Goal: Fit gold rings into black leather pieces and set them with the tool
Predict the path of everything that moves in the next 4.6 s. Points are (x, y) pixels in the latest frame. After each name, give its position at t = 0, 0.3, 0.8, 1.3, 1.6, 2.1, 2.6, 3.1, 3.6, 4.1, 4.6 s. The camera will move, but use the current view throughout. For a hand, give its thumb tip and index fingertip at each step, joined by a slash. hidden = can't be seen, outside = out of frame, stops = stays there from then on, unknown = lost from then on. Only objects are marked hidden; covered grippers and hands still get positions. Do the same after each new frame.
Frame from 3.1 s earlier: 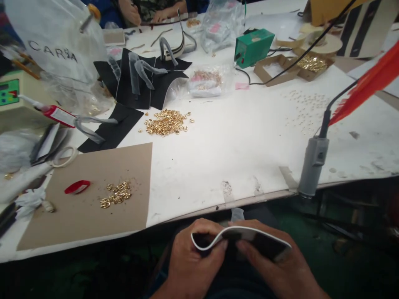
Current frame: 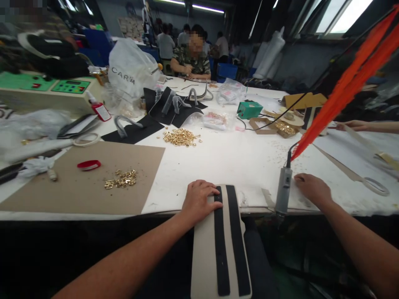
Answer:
gray electric screwdriver: (284, 190) (284, 190) (284, 190) (284, 190) (284, 190) (284, 190) (267, 176) (250, 175) (242, 174) (243, 174) (264, 173)
right hand: (298, 178)/(296, 181) (286, 187)/(286, 186) (220, 198)/(219, 201) (219, 198)/(220, 200) (219, 197)/(219, 200) (277, 194)/(293, 189) (241, 180)/(249, 178) (223, 175)/(230, 179) (217, 178)/(222, 184) (218, 179)/(223, 189) (241, 179)/(246, 176)

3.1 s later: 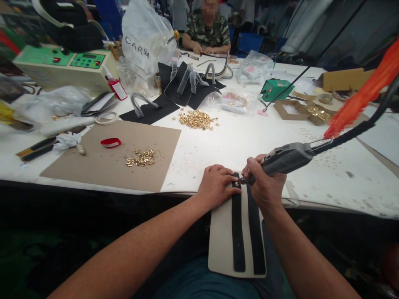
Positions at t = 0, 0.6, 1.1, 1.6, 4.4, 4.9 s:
gray electric screwdriver: (281, 161) (270, 159) (272, 160) (299, 163) hidden hidden
right hand: (248, 159)/(256, 164) (240, 162)/(245, 169) (241, 163)/(245, 174) (269, 165)/(273, 162) unknown

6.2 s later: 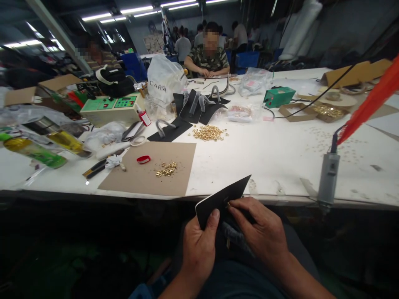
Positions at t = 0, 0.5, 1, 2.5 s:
black leather piece with handle and striped beige back: (223, 208) (228, 215) (229, 218) (254, 257)
gold ring: (229, 204) (234, 212) (238, 214) (249, 249)
left hand: (217, 210)/(221, 207) (225, 223)/(227, 213) (230, 234)/(228, 216) (240, 247)/(233, 219)
right hand: (233, 208)/(230, 207) (238, 216)/(234, 214) (244, 223)/(238, 218) (273, 266)/(256, 250)

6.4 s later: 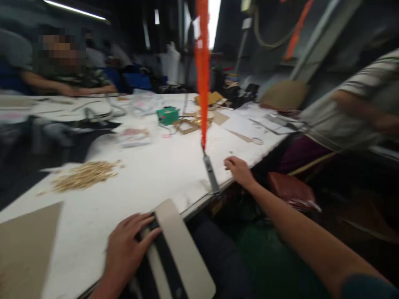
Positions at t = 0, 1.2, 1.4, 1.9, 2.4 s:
black leather piece with handle and striped beige back: (171, 256) (169, 284) (169, 278) stops
gray electric screwdriver: (211, 175) (211, 175) (211, 175) (209, 173) (159, 184)
right hand: (225, 163)/(221, 167) (150, 231)/(155, 230) (157, 217)/(162, 215) (200, 185)/(209, 182) (127, 208)/(140, 206)

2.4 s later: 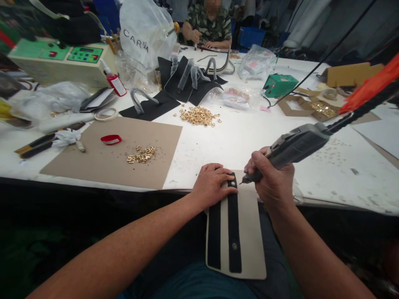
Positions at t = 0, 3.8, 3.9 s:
black leather piece with handle and striped beige back: (235, 226) (267, 191) (261, 187)
gray electric screwdriver: (288, 149) (348, 198) (348, 198)
gold ring: hidden (275, 140) (258, 141)
left hand: (237, 191)/(235, 179) (273, 197)/(263, 185) (259, 187)/(253, 180)
right hand: (252, 153)/(259, 159) (301, 180)/(291, 166) (300, 204)/(297, 191)

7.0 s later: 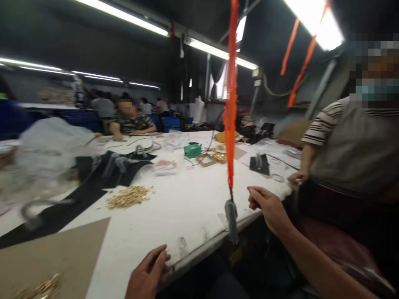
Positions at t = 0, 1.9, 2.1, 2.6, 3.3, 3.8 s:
black leather piece with wrapped handle: (47, 218) (32, 219) (78, 258) outside outside outside
left hand: (165, 250)/(164, 250) (146, 274)/(153, 265) outside/(108, 288) outside outside outside
right hand: (247, 189)/(246, 189) (51, 191)/(60, 191) (77, 220)/(91, 216) outside/(95, 291) outside outside

